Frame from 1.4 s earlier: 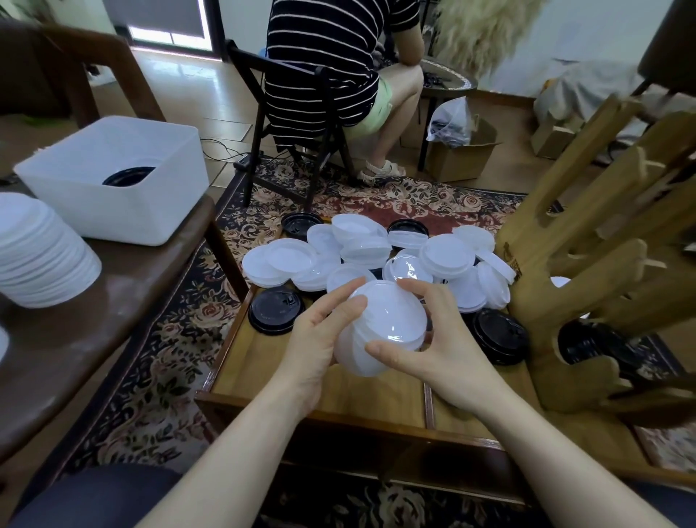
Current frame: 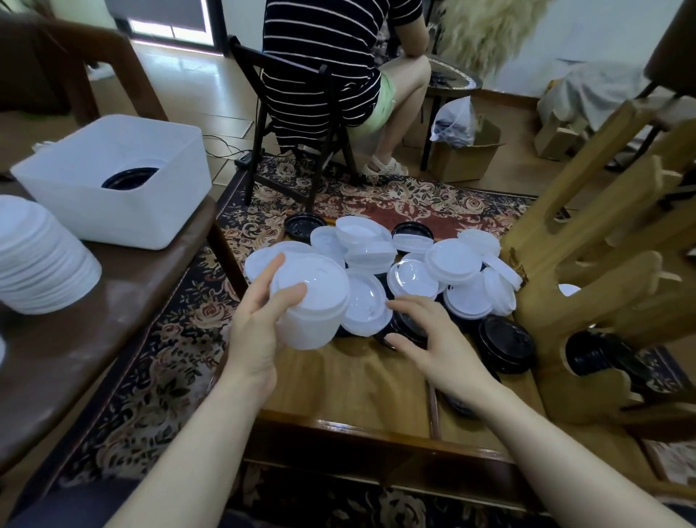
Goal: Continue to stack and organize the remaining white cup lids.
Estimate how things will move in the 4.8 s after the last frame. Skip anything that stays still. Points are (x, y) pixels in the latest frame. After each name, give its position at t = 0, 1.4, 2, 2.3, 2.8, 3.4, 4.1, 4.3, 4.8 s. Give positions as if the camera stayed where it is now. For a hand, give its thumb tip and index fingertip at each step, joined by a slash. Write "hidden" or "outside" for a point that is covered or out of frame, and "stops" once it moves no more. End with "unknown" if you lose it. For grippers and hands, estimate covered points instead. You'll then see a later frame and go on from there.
tall stack of white cup lids: (310, 303) (345, 329) (363, 342) (366, 342) (371, 344) (376, 343) (374, 359) (346, 330) (311, 326)
small bunch of white lids: (364, 302) (393, 283) (393, 306) (391, 312) (395, 316) (389, 327) (383, 343) (349, 318) (311, 307)
white cup lid: hidden hidden hidden hidden hidden hidden (368, 293) (368, 293) (365, 319)
left hand: (312, 284)/(293, 251) (352, 313)/(334, 276) (363, 308)/(356, 279) (352, 304)/(360, 286) (374, 306)/(373, 284) (378, 324)/(375, 288) (375, 335)/(371, 304) (345, 316)/(334, 285) (304, 309)/(295, 284)
right hand: (385, 334)/(384, 301) (419, 319)/(425, 269) (393, 333)/(402, 282) (388, 341)/(397, 281) (391, 349)/(400, 286) (385, 359)/(400, 299) (381, 384)/(386, 302) (390, 320)/(384, 299) (381, 361)/(370, 350)

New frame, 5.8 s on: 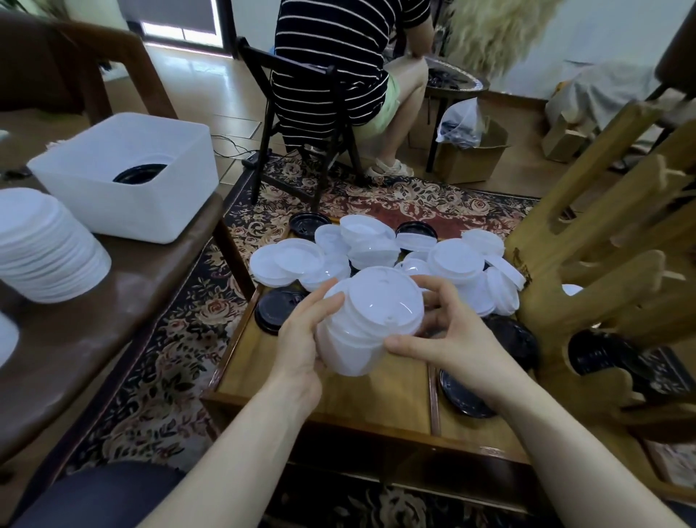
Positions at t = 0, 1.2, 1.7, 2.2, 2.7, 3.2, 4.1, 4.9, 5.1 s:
tall stack of white cup lids: (351, 337) (383, 333) (375, 331) (386, 337) (382, 331) (386, 336) (381, 346) (387, 347) (387, 347)
white cup lid: (385, 299) (397, 309) (395, 308) (402, 316) (388, 310) (392, 307) hidden hidden hidden
small bunch of white lids: (455, 260) (455, 260) (455, 260) (455, 260) (455, 260) (454, 261) (415, 311) (405, 318) (405, 319)
left hand: (350, 299)/(343, 279) (388, 303)/(375, 281) (370, 303)/(365, 285) (387, 304)/(390, 287) (371, 324)/(374, 283) (376, 330)/(383, 291) (381, 317)/(378, 286) (388, 313)/(386, 291) (379, 310)/(383, 292)
right hand: (376, 347)/(402, 278) (380, 328)/(403, 283) (383, 346)/(399, 270) (384, 354)/(398, 284) (402, 309)/(403, 269) (441, 275)/(461, 233) (422, 339)/(417, 283) (408, 351)/(395, 305) (405, 351)/(397, 307)

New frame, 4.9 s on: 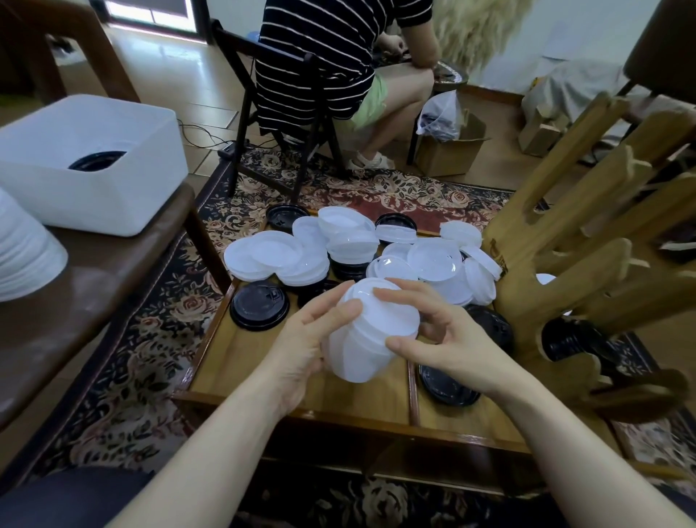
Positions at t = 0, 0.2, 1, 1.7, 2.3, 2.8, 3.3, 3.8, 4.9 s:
tall stack of white cup lids: (364, 340) (364, 340) (357, 340) (358, 340) (359, 329) (372, 324) (339, 308) (345, 307) (367, 336)
small bunch of white lids: (382, 309) (381, 310) (380, 306) (380, 310) (370, 302) (378, 304) (343, 292) (349, 291) hidden
small bunch of white lids: (390, 270) (390, 270) (390, 270) (390, 270) (390, 270) (390, 270) (390, 270) (393, 274) (387, 310)
left hand: (364, 305)/(363, 282) (355, 301)/(361, 284) (343, 294)/(355, 282) (342, 296)/(357, 284) (347, 298)/(359, 283) (359, 298)/(356, 293) (331, 302)/(331, 276) (336, 302)/(336, 274) (353, 295)/(366, 286)
right hand: (384, 342)/(371, 297) (381, 343)/(374, 298) (388, 332)/(380, 286) (387, 342)/(371, 293) (368, 344)/(372, 279) (377, 343)/(386, 277) (386, 294)/(396, 255) (381, 291)/(400, 250) (404, 349)/(380, 305)

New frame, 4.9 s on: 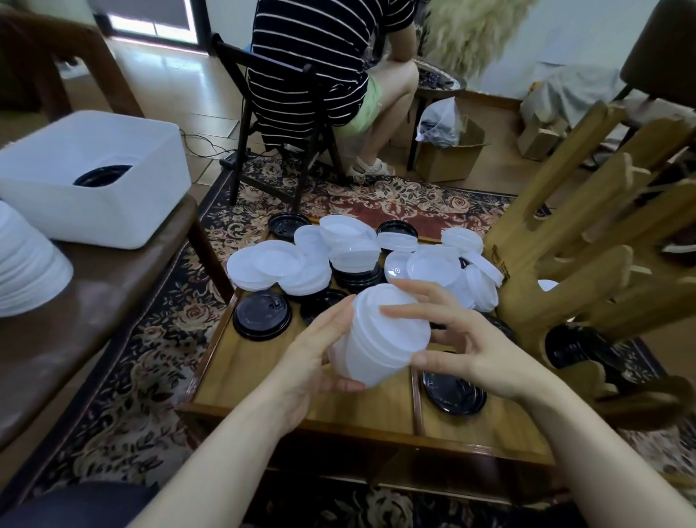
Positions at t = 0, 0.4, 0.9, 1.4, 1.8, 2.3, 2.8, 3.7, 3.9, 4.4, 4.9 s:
tall stack of white cup lids: (370, 346) (367, 341) (369, 346) (373, 343) (370, 341) (370, 342) (369, 342) (373, 336) (372, 333) (348, 333) (347, 349)
small bunch of white lids: (390, 321) (394, 312) (393, 321) (397, 321) (393, 317) (393, 318) (392, 322) (382, 317) (379, 315) (351, 311) (352, 324)
left hand: (356, 306)/(369, 296) (352, 304)/(366, 293) (354, 308)/(367, 296) (357, 315)/(364, 299) (367, 308)/(367, 295) (357, 308)/(367, 294) (365, 310)/(364, 296) (363, 302)/(374, 287) (365, 308)/(367, 282) (348, 308)/(338, 279) (339, 317)/(340, 293)
right hand: (407, 360)/(383, 315) (392, 347)/(393, 279) (398, 351)/(382, 291) (385, 348)/(388, 285) (385, 333)/(388, 281) (389, 338)/(391, 284) (373, 350)/(384, 285) (378, 343)/(384, 283) (375, 341)/(384, 280) (391, 312)/(370, 295) (444, 306)/(442, 293)

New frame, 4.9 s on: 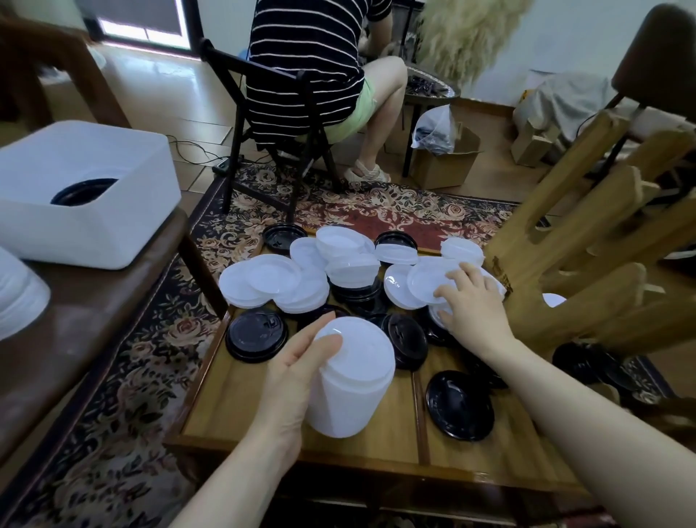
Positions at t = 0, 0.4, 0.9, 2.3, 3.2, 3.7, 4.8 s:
tall stack of white cup lids: (348, 377) (350, 374) (354, 381) (386, 404) (383, 402) (297, 383) (233, 373)
small bunch of white lids: (433, 280) (432, 270) (392, 327) (393, 389) (388, 382) (298, 365) (232, 357)
left hand: (340, 343)/(340, 315) (351, 340)/(341, 314) (359, 340)/(345, 310) (411, 442)/(374, 358) (375, 381)/(370, 341) (275, 361)/(277, 329) (354, 352)/(365, 318)
right hand: (446, 321)/(444, 308) (457, 280)/(453, 282) (421, 332)/(406, 302) (389, 420)/(383, 347) (411, 391)/(399, 360) (319, 381)/(317, 355) (391, 325)/(392, 298)

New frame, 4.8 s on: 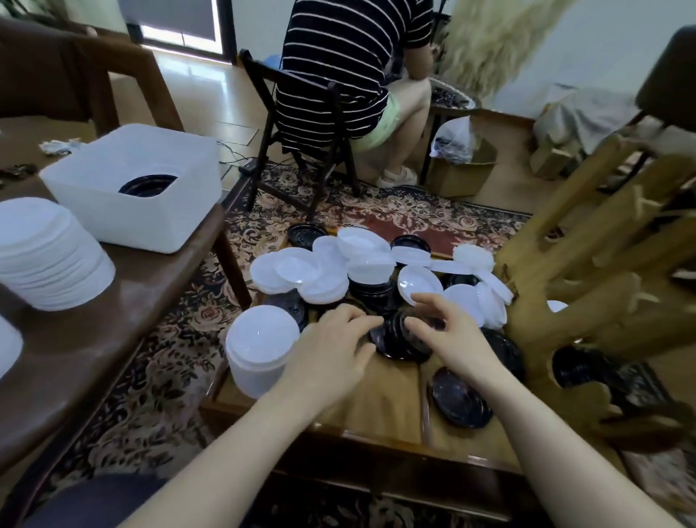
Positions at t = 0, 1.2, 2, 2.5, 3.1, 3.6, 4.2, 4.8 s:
white cup lid: (371, 267) (400, 331) (382, 341) (381, 337) (372, 342) (379, 346) hidden hidden
white cup lid: (419, 283) (419, 283) (420, 286) (435, 281) (401, 331) (412, 330) (407, 339) (408, 345)
left hand: (371, 338)/(382, 309) (387, 313)/(404, 320) (375, 327)/(374, 327) (374, 323)/(371, 328) (387, 320)/(383, 312) (375, 316)/(394, 315) (399, 325)/(406, 334) (399, 337)/(396, 307)
right hand: (405, 317)/(407, 294) (409, 337)/(407, 328) (420, 299)/(421, 285) (453, 286)/(452, 290) (408, 371)/(412, 322) (396, 354)/(417, 294) (385, 358)/(412, 307) (397, 367)/(408, 311)

